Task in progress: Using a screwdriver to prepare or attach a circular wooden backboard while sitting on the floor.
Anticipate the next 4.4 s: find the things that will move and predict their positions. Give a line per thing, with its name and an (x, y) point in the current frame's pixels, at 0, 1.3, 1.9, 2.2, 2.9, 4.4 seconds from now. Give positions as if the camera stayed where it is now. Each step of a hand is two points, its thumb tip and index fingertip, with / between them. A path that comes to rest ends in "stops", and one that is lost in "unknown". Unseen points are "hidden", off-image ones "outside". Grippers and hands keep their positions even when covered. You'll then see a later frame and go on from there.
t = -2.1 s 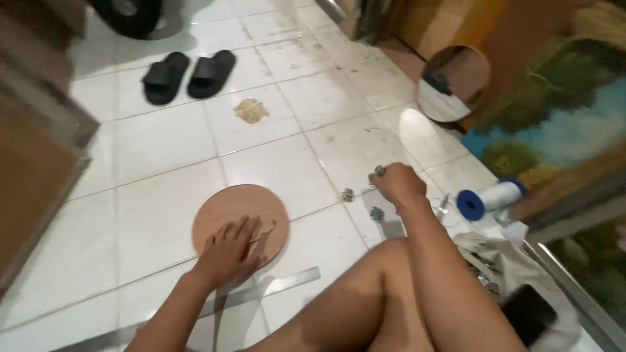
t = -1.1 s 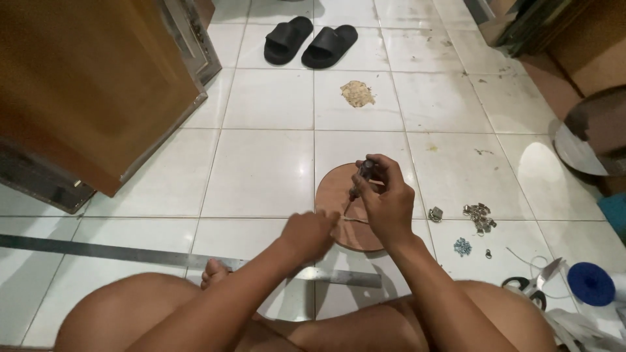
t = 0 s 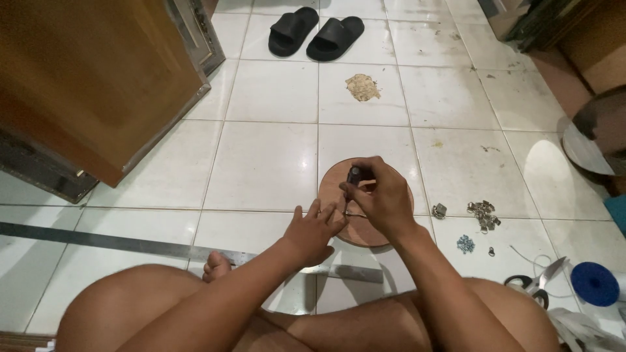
red-handled screwdriver: (350, 190) (354, 197) (360, 195) (354, 196) (345, 199) (339, 202)
right hand: (343, 185)/(356, 168) (364, 194)/(361, 187) (362, 173)/(389, 180) (362, 191)/(363, 183) (333, 188)/(356, 191) (338, 201)/(328, 169)

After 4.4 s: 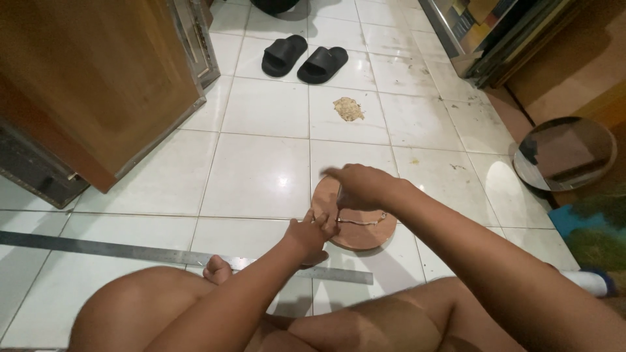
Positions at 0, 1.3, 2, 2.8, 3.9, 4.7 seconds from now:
left hand: (327, 254)/(335, 229) (327, 254)/(338, 227) (326, 254)/(336, 229) (328, 253)/(334, 229) (330, 252)/(322, 245) (324, 256)/(336, 230)
right hand: (340, 203)/(330, 175) (353, 193)/(364, 191) (338, 213)/(330, 156) (337, 203)/(319, 181) (322, 225)/(304, 160) (340, 206)/(332, 204)

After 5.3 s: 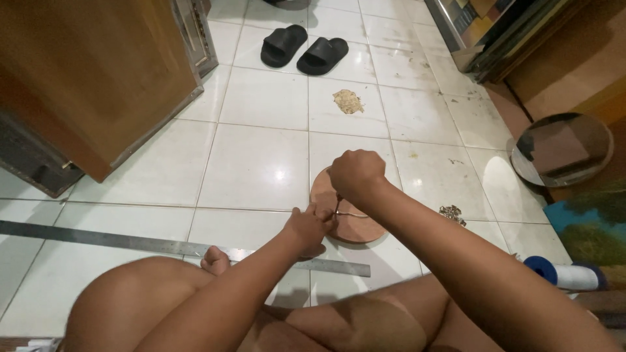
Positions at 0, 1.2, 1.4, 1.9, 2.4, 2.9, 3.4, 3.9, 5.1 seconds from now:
red-handled screwdriver: (339, 198) (338, 195) (339, 197) (344, 197) (345, 197) (345, 198) (363, 174) (368, 208) (342, 205)
left hand: (322, 247)/(331, 224) (323, 248)/(331, 226) (322, 249)/(332, 225) (318, 248)/(333, 218) (325, 248)/(332, 220) (326, 249)/(334, 218) (326, 249)/(334, 219) (323, 253)/(333, 220) (329, 262)/(332, 224)
right hand: (340, 179)/(354, 179) (337, 198)/(334, 189) (342, 195)/(327, 192) (344, 196)/(357, 185) (356, 207)/(330, 173) (352, 191)/(337, 187) (361, 174)/(369, 172) (351, 213)/(357, 210) (342, 219)/(341, 210)

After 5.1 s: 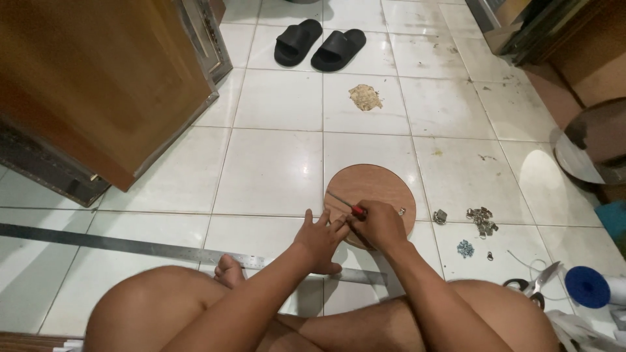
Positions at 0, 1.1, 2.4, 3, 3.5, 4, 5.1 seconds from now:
red-handled screwdriver: (356, 209) (362, 201) (508, 231) (497, 224) (420, 187) (396, 208) (386, 206)
short white cord with metal hanger: (376, 215) (376, 215) (376, 215) (376, 215) (376, 215) (370, 212) (363, 208)
left hand: (341, 271)/(346, 230) (340, 257)/(350, 220) (338, 257)/(356, 217) (338, 254)/(354, 216) (338, 256)/(353, 217) (343, 230)/(346, 201) (362, 200)/(362, 204)
right hand: (356, 224)/(355, 214) (352, 216)/(354, 215) (495, 250)/(493, 249) (489, 242)/(486, 247) (425, 196)/(421, 201) (400, 221)/(397, 211) (371, 219)/(372, 221)

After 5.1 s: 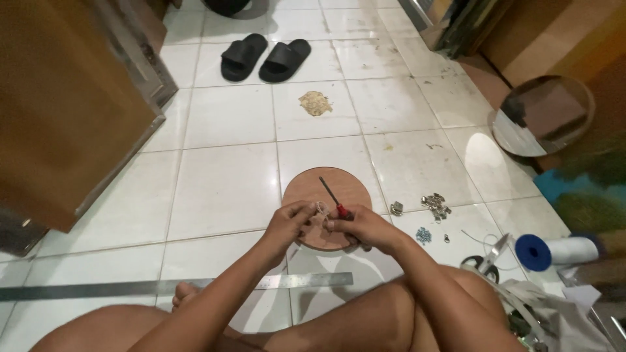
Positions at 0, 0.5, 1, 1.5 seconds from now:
red-handled screwdriver: (339, 207) (475, 213) (473, 217) (448, 178)
short white cord with metal hanger: (321, 212) (455, 221) hidden hidden
left hand: (316, 205)/(319, 209) (309, 244)/(304, 212) (300, 247)/(302, 211) (307, 243)/(304, 213)
right hand: (326, 222)/(329, 224) (459, 224)/(466, 234) (457, 230)/(472, 238) (442, 188)/(439, 200)

